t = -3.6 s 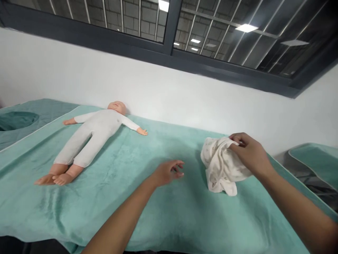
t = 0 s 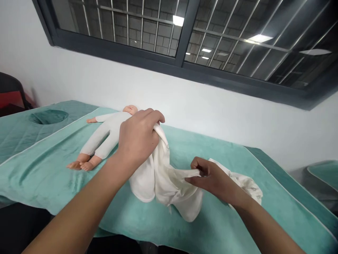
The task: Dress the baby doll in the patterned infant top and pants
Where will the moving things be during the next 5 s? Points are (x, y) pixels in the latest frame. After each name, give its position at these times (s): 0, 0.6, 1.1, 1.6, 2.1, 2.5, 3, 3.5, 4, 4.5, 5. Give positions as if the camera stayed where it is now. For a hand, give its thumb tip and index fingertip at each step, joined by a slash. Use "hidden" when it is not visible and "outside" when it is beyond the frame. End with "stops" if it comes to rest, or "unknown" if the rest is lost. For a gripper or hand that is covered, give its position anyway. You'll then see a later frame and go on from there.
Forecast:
patterned infant top: (164, 180) (167, 166) (180, 161) (176, 187) (163, 167) (164, 160) (162, 162) (163, 164) (161, 165) (162, 164) (161, 174)
left hand: (147, 128)/(161, 123) (145, 141)/(158, 139) (131, 143)/(138, 138) (121, 160)/(127, 150) (152, 150)/(155, 148) (158, 149)/(158, 139) (169, 177)/(171, 170) (162, 165)/(165, 168) (124, 141)/(128, 140) (138, 172)/(143, 170) (136, 154)/(139, 154)
right hand: (188, 175)/(198, 174) (184, 151)/(178, 144) (214, 158)/(206, 157) (228, 172)/(224, 167) (176, 156)/(174, 152) (167, 153)/(172, 143) (200, 166)/(202, 163) (198, 161)/(196, 155) (206, 159)/(208, 156) (184, 186)/(178, 184) (199, 175)/(196, 176)

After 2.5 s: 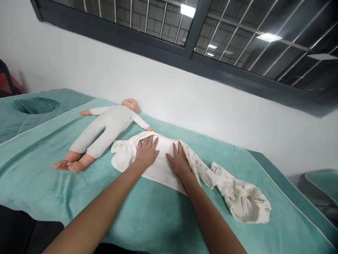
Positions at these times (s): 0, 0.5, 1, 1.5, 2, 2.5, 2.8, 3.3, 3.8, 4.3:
patterned infant top: (163, 159) (160, 162) (162, 164) (160, 164) (160, 164) (159, 175) (158, 175) (158, 165) (160, 164) (163, 164)
left hand: (158, 150)/(159, 138) (169, 182)/(172, 174) (163, 169)/(166, 172) (121, 139)/(126, 138) (136, 175)/(141, 173) (135, 155)/(137, 155) (136, 145)/(134, 142) (140, 140)/(142, 138) (152, 143)/(148, 141) (147, 139)/(146, 138)
right hand: (168, 154)/(174, 143) (203, 170)/(204, 167) (201, 165)/(199, 158) (210, 163)/(211, 159) (185, 192)/(179, 190) (203, 183)/(199, 183) (212, 161)/(214, 161) (215, 159)/(217, 154) (189, 157)/(187, 158) (203, 158)/(198, 152)

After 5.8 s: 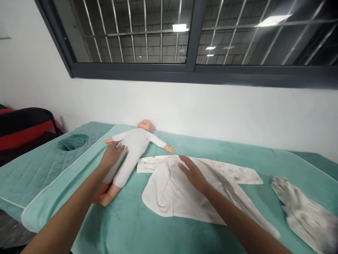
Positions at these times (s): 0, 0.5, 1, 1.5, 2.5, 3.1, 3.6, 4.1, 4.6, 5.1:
baby doll in white bodysuit: (134, 145) (137, 147) (149, 141) (212, 182) (215, 185) (213, 185) (209, 184) (201, 177) (190, 178) (191, 185)
patterned infant top: (190, 192) (190, 192) (190, 192) (190, 192) (175, 188) (172, 190) (176, 189) (173, 186) (196, 180) (196, 180)
right hand: (180, 164)/(180, 156) (143, 129)/(144, 134) (156, 122)/(154, 128) (208, 151)/(202, 148) (172, 162)/(173, 155) (171, 168)/(174, 165) (226, 165)/(225, 175) (213, 175)/(209, 173) (205, 176)/(202, 169) (207, 178)/(200, 168)

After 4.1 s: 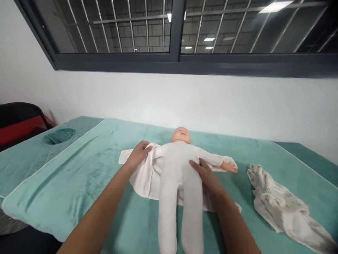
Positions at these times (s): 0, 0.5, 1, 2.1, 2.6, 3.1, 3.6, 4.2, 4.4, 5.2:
baby doll in white bodysuit: (180, 165) (168, 165) (163, 171) (161, 168) (164, 164) (171, 166) (151, 179) stops
patterned infant top: (151, 173) (157, 163) (157, 163) (186, 181) (195, 179) (184, 172) (169, 171) (159, 167) (159, 173) (147, 178)
patterned infant pants: (283, 208) (283, 208) (283, 208) (283, 208) (283, 208) (283, 208) (283, 208) (283, 208) (283, 208) (214, 239)
left hand: (153, 146)/(152, 147) (165, 164)/(170, 162) (183, 154)/(183, 147) (180, 150)/(187, 148) (181, 155)/(186, 150) (194, 155)/(197, 154) (159, 145)/(164, 146) (153, 179)/(154, 169) (144, 179)/(145, 171) (160, 228)/(163, 192)
right hand: (189, 162)/(188, 161) (180, 164)/(182, 158) (181, 165)/(177, 156) (203, 161)/(203, 165) (218, 153)/(217, 158) (197, 170)/(193, 153) (194, 184)/(182, 174) (166, 195)/(164, 197) (186, 192)/(184, 193) (226, 253)/(216, 239)

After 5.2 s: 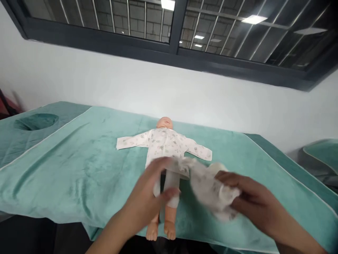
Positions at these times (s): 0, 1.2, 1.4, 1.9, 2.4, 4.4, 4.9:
patterned infant pants: (210, 187) (179, 193) (178, 190) (174, 191) (184, 194) (171, 250) (176, 230)
left hand: (172, 186)/(172, 162) (167, 172)/(151, 175) (163, 166)/(147, 163) (172, 155)/(169, 153) (167, 150)/(169, 145) (161, 245)/(168, 222) (176, 202)/(177, 197)
right hand: (220, 191)/(212, 186) (185, 188)/(183, 191) (206, 204)/(205, 206) (182, 202)/(179, 195) (192, 162)/(174, 166) (174, 243)/(173, 244) (187, 201)/(183, 189)

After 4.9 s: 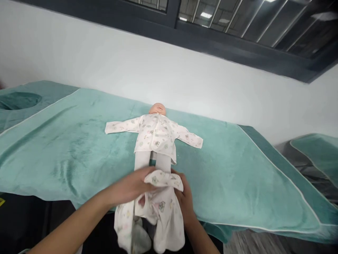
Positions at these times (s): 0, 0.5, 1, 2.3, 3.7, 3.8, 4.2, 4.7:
patterned infant pants: (156, 208) (150, 178) (143, 174) (145, 176) (140, 212) (142, 212) (138, 193) (137, 202)
left hand: (159, 184)/(162, 180) (154, 154)/(157, 152) (141, 139)/(142, 142) (148, 140)/(154, 141) (126, 212)/(132, 204) (126, 207)/(133, 201) (132, 169)/(132, 168) (128, 193)/(132, 181)
right hand: (171, 184)/(169, 173) (173, 159)/(174, 157) (175, 159)/(171, 159) (148, 164)/(143, 152) (146, 186)/(147, 182) (145, 185)/(147, 181) (143, 175)/(151, 175) (144, 183)/(150, 179)

